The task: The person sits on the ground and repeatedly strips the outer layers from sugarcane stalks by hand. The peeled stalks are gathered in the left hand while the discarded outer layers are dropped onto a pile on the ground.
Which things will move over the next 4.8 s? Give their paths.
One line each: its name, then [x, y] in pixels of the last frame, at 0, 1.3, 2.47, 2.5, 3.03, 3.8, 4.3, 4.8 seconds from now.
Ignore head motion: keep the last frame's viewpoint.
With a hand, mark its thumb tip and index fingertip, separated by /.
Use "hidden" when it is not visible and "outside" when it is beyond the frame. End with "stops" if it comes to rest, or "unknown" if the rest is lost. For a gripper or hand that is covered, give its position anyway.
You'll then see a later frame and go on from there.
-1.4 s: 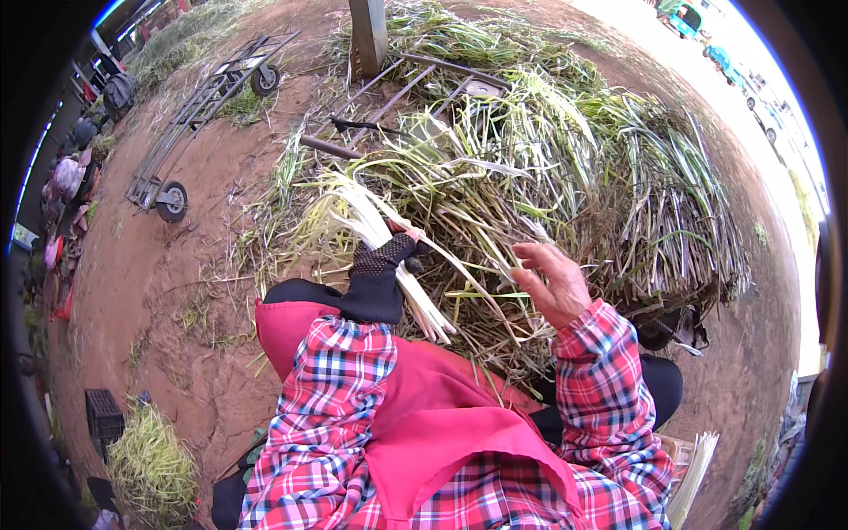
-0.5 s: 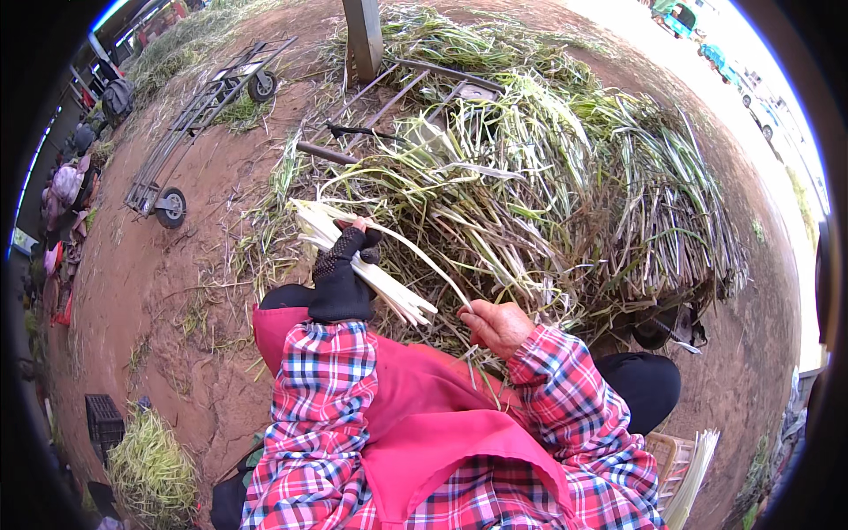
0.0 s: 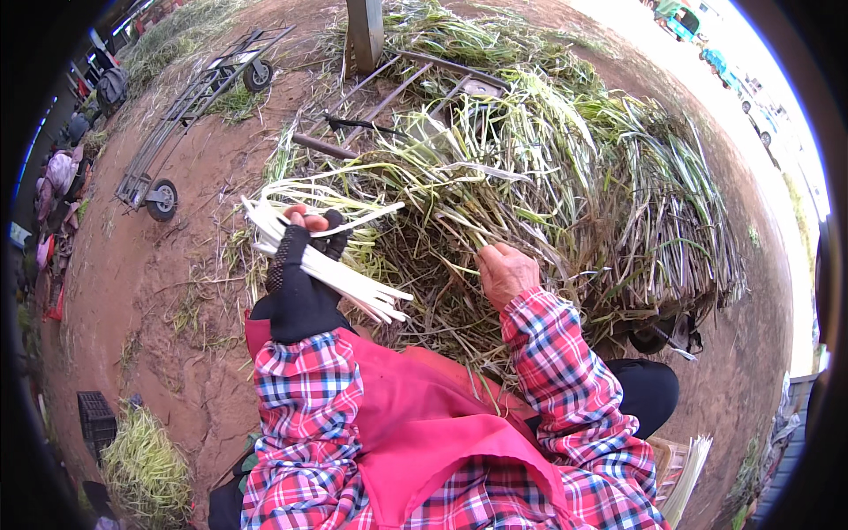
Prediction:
bundle of peeled white stalks: [318, 265] [394, 261] [421, 255] [422, 256] [393, 252] [379, 262] [428, 278] [418, 281]
leafy stalk: hidden [510, 236] [456, 243] [453, 246] [438, 250] [432, 263] [448, 260] [441, 266]
left hand: [293, 225]/[298, 214] [407, 237]/[401, 229] [454, 260]/[447, 252] [457, 264]/[451, 254] [423, 238]/[413, 231] [394, 236]/[386, 223] [461, 288]/[457, 262] [447, 274]/[440, 246]
right hand: [479, 258]/[487, 260] [584, 270]/[581, 270] [480, 287]/[490, 278] [474, 291]/[484, 281] [568, 327]/[572, 317] [603, 278]/[610, 278] [467, 268]/[471, 269] [553, 183]/[548, 201]

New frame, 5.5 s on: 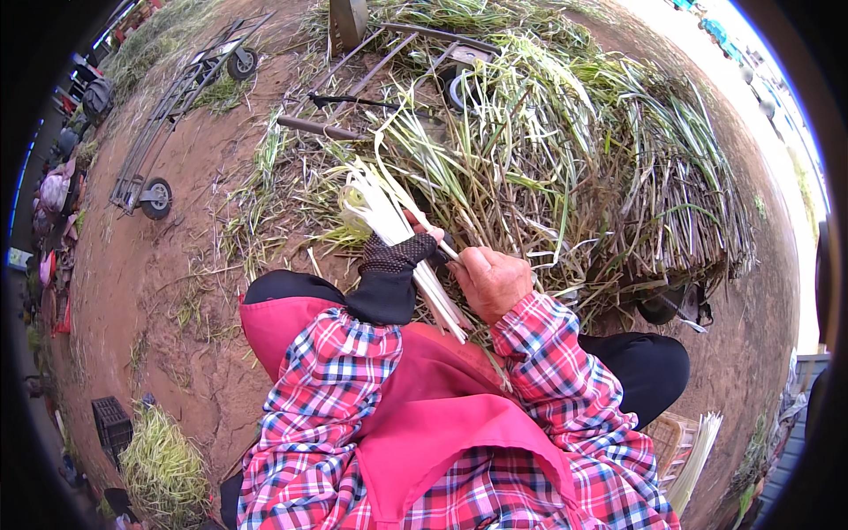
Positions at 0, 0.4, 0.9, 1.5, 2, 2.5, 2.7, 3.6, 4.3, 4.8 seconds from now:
bundle of peeled white stalks: [401, 248] [390, 242] [383, 241] [346, 238] [391, 256] [355, 251] [390, 258] [427, 257] [424, 271] [404, 268]
leafy stalk: [429, 231] [425, 234] [430, 235] [407, 227] [431, 238] hidden hidden hidden hidden hidden
leafy stalk: hidden [464, 212] [464, 212] [464, 212] [464, 212] [464, 212] [469, 214] [483, 255] [462, 277] [455, 273]
left hand: [433, 235]/[419, 219] [412, 220]/[401, 215] [402, 214]/[392, 210] [332, 196]/[329, 194] [402, 233]/[409, 220] [348, 215]/[348, 209] [395, 229]/[397, 229] [468, 264]/[450, 253] [459, 274]/[442, 262] [438, 255]/[416, 242]
right hand: [456, 267]/[469, 266] [491, 269]/[504, 275] [462, 273]/[483, 252] [633, 250]/[638, 246] [476, 301]/[486, 306] [612, 248]/[621, 245] [476, 224]/[486, 222] [496, 277]/[506, 277] [475, 263]/[480, 267] [630, 255]/[628, 253]

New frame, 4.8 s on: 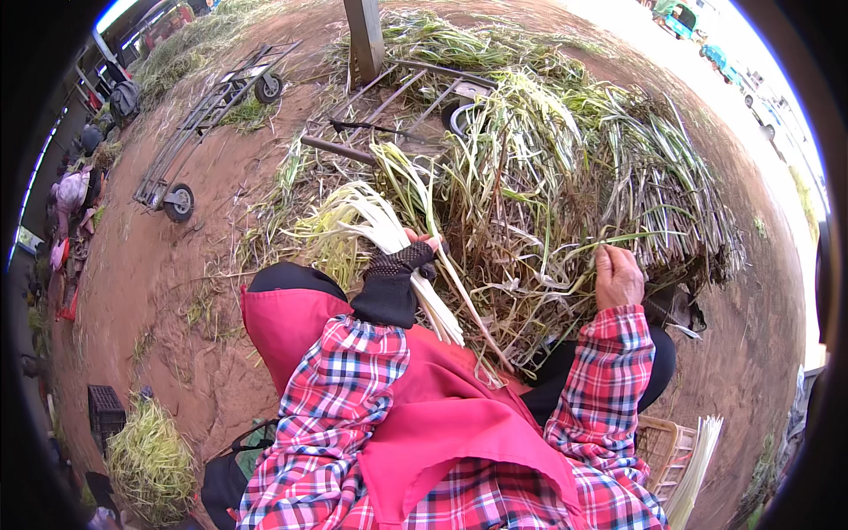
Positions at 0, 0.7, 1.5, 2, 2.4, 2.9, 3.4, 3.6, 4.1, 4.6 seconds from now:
bundle of peeled white stalks: [401, 256] [389, 271] [389, 275] [300, 240] [323, 261] [362, 258] [386, 257] [405, 256] [390, 241] [424, 255]
leafy stalk: [441, 252] [490, 303] [449, 285] hidden hidden hidden hidden hidden hidden hidden
leafy stalk: hidden hidden hidden hidden [445, 238] [403, 254] [421, 264] [435, 257] [428, 239] [459, 253]
left hand: [430, 245]/[413, 235] [416, 264]/[407, 263] [385, 233]/[394, 220] [289, 219]/[290, 210] [321, 241]/[344, 233] [393, 264]/[381, 259] [419, 265]/[409, 259] [439, 268]/[426, 262] [423, 238]/[411, 229] [460, 268]/[449, 259]
right hand: [604, 248]/[606, 249] [676, 264]/[671, 259] [488, 324]/[472, 323] [450, 281]/[447, 277] [448, 258]/[455, 252] [421, 290]/[421, 281] [437, 271]/[443, 257] [439, 255]/[445, 255] [609, 252]/[624, 238] [473, 243]/[472, 251]

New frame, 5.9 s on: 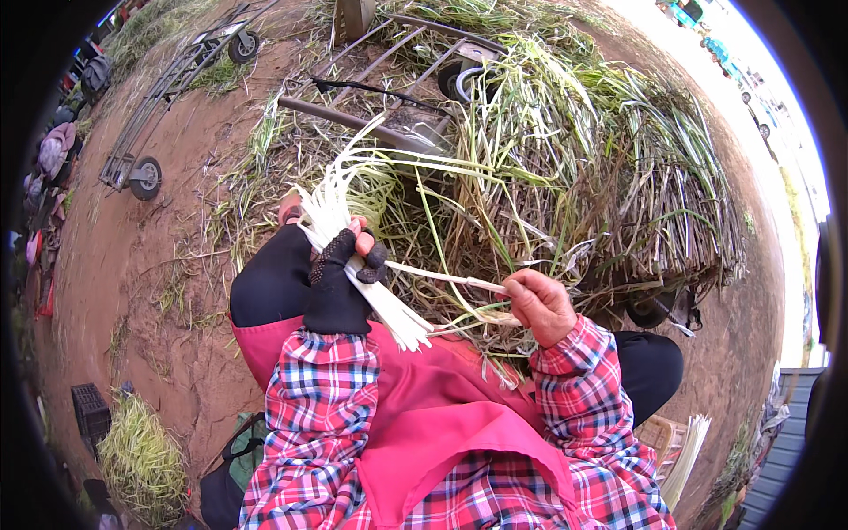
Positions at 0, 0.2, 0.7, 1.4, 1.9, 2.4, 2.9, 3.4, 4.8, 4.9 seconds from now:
bundle of peeled white stalks: [358, 272] [282, 272] [305, 263] [278, 265] [286, 281] [272, 281] [280, 275] [298, 266] [352, 259] [351, 259]
leafy stalk: [417, 272] [313, 224] hidden hidden hidden hidden hidden hidden hidden hidden
handful of loose leaves: hidden [489, 227] [484, 218] [610, 292] hidden hidden hidden hidden hidden hidden
leafy stalk: hidden hidden hidden hidden hidden hidden [440, 217] [407, 251] [391, 258] [397, 264]
left hand: [346, 229]/[357, 223] [230, 228]/[236, 218] [304, 243]/[297, 223] [265, 243]/[259, 227] [264, 249]/[258, 235] [255, 254]/[255, 242] [275, 241]/[274, 239] [320, 243]/[306, 244] [386, 262]/[373, 252] [390, 261]/[370, 252]
right hand: [512, 289]/[503, 292] [645, 242]/[633, 239] [485, 249]/[499, 228] [652, 265]/[669, 276] [379, 332]/[375, 351] [419, 296]/[426, 291] [431, 229]/[428, 236] [413, 282]/[428, 289] [408, 255]/[405, 265] [408, 264]/[415, 264]

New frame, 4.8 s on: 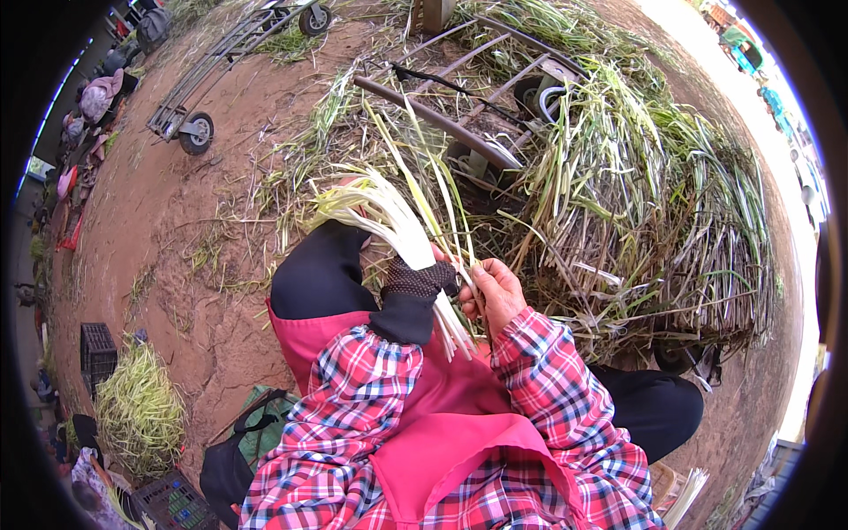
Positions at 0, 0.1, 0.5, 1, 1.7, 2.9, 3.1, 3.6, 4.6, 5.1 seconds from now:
bundle of peeled white stalks: [419, 258] [419, 259] [390, 256] [366, 256] [348, 260] [371, 265] [387, 263] [402, 261] [435, 254] [444, 255]
leafy stalk: [458, 265] [463, 272] [446, 259] [443, 263] [399, 262] hidden hidden hidden hidden hidden
thin leafy stalk: hidden hidden hidden hidden hidden [506, 271] [473, 277] [445, 280] [475, 275] [503, 255]
left hand: [454, 268]/[441, 256] [458, 269]/[440, 255] [416, 244]/[395, 235] [360, 223]/[347, 209] [351, 225]/[345, 216] [387, 239]/[384, 240] [415, 252]/[405, 246] [438, 264]/[426, 256] [470, 274]/[462, 266] [480, 273]/[471, 256]
right hand: [476, 266]/[471, 275] [473, 274]/[479, 274] [555, 341]/[560, 335] [564, 331]/[564, 333] [466, 339]/[461, 345] [508, 301]/[504, 270] [495, 324]/[488, 292] [475, 288]/[476, 274] [495, 247]/[493, 251] [502, 247]/[498, 251]

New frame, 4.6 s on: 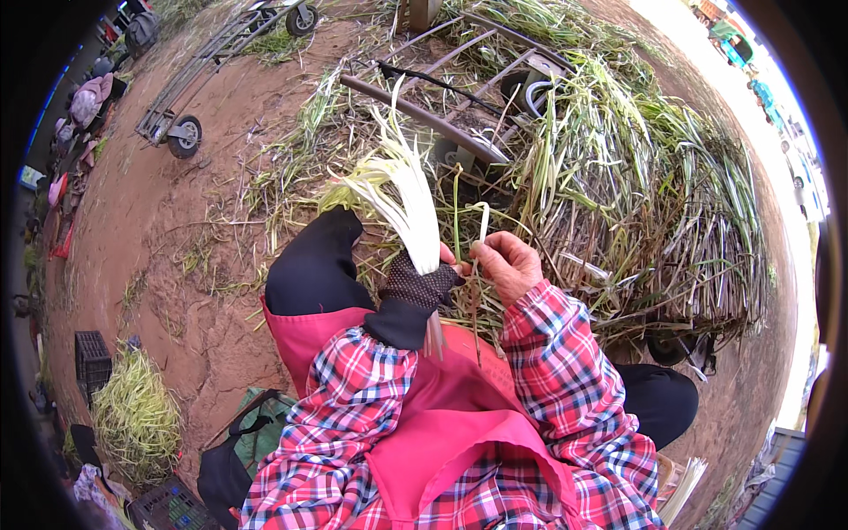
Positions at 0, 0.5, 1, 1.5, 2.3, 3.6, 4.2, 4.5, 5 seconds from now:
bundle of peeled white stalks: [423, 249] [432, 250] [409, 256] [393, 257] [371, 263] [385, 263] [413, 262] [419, 263] [439, 267]
thin leafy stalk: [464, 269] [491, 249] [456, 267] [446, 262] [448, 274] [418, 273] hidden hidden hidden
leafy stalk: hidden hidden hidden hidden hidden [497, 238] [455, 263] [455, 263] [478, 261]
left hand: [458, 268]/[450, 261] [468, 267]/[459, 251] [443, 254]/[433, 242] [424, 245]/[415, 236] [392, 233]/[382, 226] [407, 249]/[402, 233] [449, 268]/[442, 260] [451, 269]/[444, 258] [470, 282]/[463, 263]
right hand: [483, 241]/[481, 245] [490, 240]/[486, 245] [493, 282]/[496, 280] [467, 287]/[473, 282] [494, 330]/[503, 294] [482, 275]/[478, 266] [474, 350]/[459, 327] [499, 314]/[485, 304] [490, 254]/[487, 257]

